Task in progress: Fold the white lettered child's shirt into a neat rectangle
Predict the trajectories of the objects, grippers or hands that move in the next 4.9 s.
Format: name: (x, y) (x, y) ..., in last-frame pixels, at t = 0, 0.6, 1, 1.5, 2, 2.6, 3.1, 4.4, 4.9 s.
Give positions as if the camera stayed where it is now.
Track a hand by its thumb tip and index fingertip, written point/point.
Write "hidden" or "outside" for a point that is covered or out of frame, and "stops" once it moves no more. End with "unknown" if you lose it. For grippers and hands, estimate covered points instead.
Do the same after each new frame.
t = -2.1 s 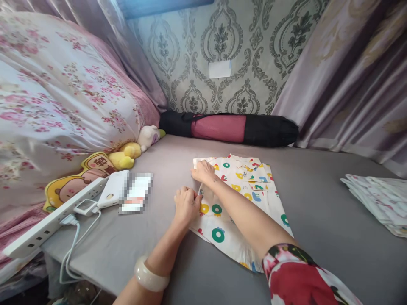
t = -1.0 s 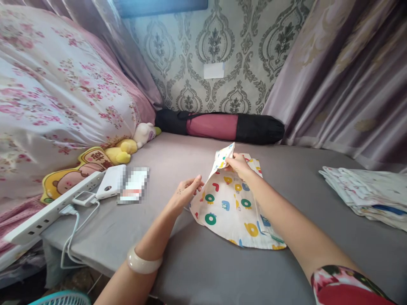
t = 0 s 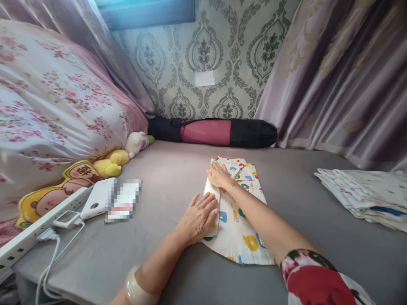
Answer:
left hand: (217, 211)/(221, 203) (220, 223)/(221, 205) (218, 217)/(218, 201) (207, 203)/(208, 196) (194, 194)/(196, 193) (192, 193)/(194, 193) (197, 196)/(199, 195) (222, 220)/(222, 203) (224, 229)/(225, 203)
right hand: (208, 171)/(209, 165) (207, 169)/(209, 163) (211, 171)/(215, 165) (224, 163)/(224, 160) (235, 168)/(235, 169) (216, 177)/(214, 174) (208, 167)/(213, 161) (214, 165)/(218, 160) (212, 165)/(216, 159)

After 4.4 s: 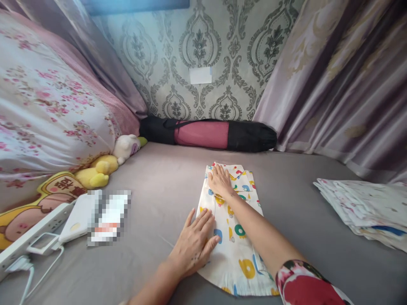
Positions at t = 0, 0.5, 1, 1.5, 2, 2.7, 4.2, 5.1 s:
left hand: (217, 241)/(218, 219) (219, 250)/(221, 220) (219, 249)/(221, 220) (220, 250)/(221, 221) (220, 250)/(220, 221) (219, 249)/(220, 222) (208, 234)/(205, 215) (205, 269)/(204, 254)
right hand: (210, 173)/(214, 167) (208, 172)/(212, 165) (228, 173)/(231, 167) (228, 175)/(231, 169) (216, 183)/(219, 174) (210, 186)/(210, 176) (249, 199)/(246, 188) (278, 269)/(268, 270)

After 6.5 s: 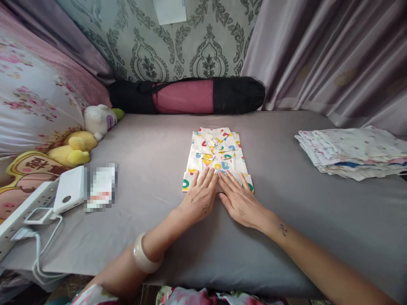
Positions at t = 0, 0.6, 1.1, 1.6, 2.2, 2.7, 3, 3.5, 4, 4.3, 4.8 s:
white child's shirt with colorful letters: (217, 162) (217, 161) (217, 161) (217, 160) (217, 160) (217, 160) (219, 160) (218, 160) (217, 159) (218, 159) (220, 173)
left hand: (215, 190)/(219, 175) (217, 190)/(215, 173) (211, 186)/(207, 170) (203, 182)/(200, 167) (205, 182)/(203, 168) (212, 191)/(213, 175) (216, 194)/(216, 185) (213, 189)/(214, 191) (198, 184)/(206, 179) (183, 183)/(199, 176) (186, 196)/(194, 192)
right hand: (221, 195)/(215, 177) (218, 194)/(213, 177) (226, 188)/(218, 175) unknown

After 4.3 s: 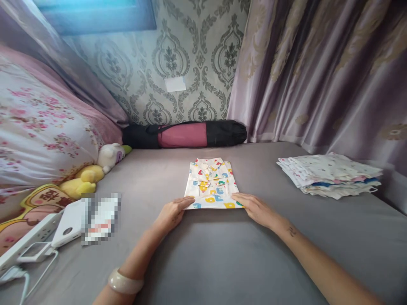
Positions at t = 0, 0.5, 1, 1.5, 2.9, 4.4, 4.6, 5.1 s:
white child's shirt with colorful letters: (212, 184) (214, 196) (214, 187) (213, 183) stops
left hand: (180, 209)/(195, 201) (183, 219)/(191, 215) (190, 186)/(191, 187) (191, 174)/(192, 176) (210, 179)/(208, 171) (209, 178)/(209, 172) (206, 176)/(203, 170) (203, 176)/(199, 170)
right hand: (250, 205)/(230, 196) (256, 222)/(238, 214) (236, 184)/(236, 187) (232, 174)/(233, 177) (213, 179)/(210, 171) (213, 178)/(211, 171) (215, 177)/(214, 170) (218, 176)/(219, 169)

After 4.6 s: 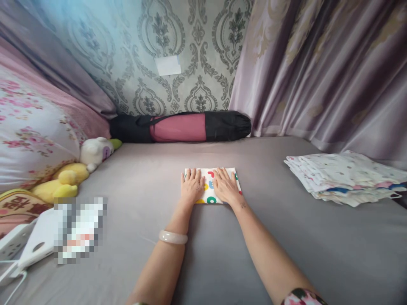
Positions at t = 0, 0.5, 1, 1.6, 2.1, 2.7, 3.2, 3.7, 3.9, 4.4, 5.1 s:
left hand: (204, 177)/(201, 170) (201, 177)/(196, 169) (197, 178)/(192, 171) (210, 182)/(205, 173) (211, 183)/(209, 174) (183, 167)/(187, 169) (170, 171)/(173, 170) (168, 171)/(170, 170) (168, 171)/(170, 170) (164, 171)/(167, 170) (200, 181)/(203, 172)
right hand: (215, 179)/(213, 170) (218, 177)/(219, 169) (224, 177)/(229, 170) (221, 177)/(226, 169) (215, 180)/(217, 170) (205, 180)/(209, 170) (202, 180)/(206, 171) (195, 180)/(199, 171) (192, 179)/(197, 170) (181, 181)/(185, 171) (203, 181)/(206, 171)

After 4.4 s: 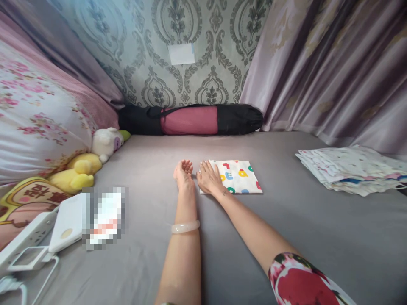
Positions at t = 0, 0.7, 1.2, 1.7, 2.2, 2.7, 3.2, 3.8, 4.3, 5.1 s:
white child's shirt with colorful letters: (230, 177) (229, 178) (228, 177) (228, 177) (228, 178) (232, 178) (226, 178) (226, 177) (229, 175) (232, 165)
left hand: (181, 163)/(184, 162) (217, 173)/(219, 165) (217, 174)/(220, 166) (226, 177)/(225, 170) (227, 176)/(225, 170) (219, 169)/(219, 171) (211, 165)/(211, 160) (210, 167)/(210, 162) (213, 160)/(213, 158) (208, 165)/(216, 162)
right hand: (198, 173)/(200, 164) (220, 173)/(220, 164) (223, 172)/(223, 163) (230, 172)/(232, 163) (239, 171)/(240, 163) (242, 166)/(240, 167) (239, 165)/(237, 160) (240, 165)/(237, 162) (245, 161)/(246, 163) (255, 167)/(246, 166)

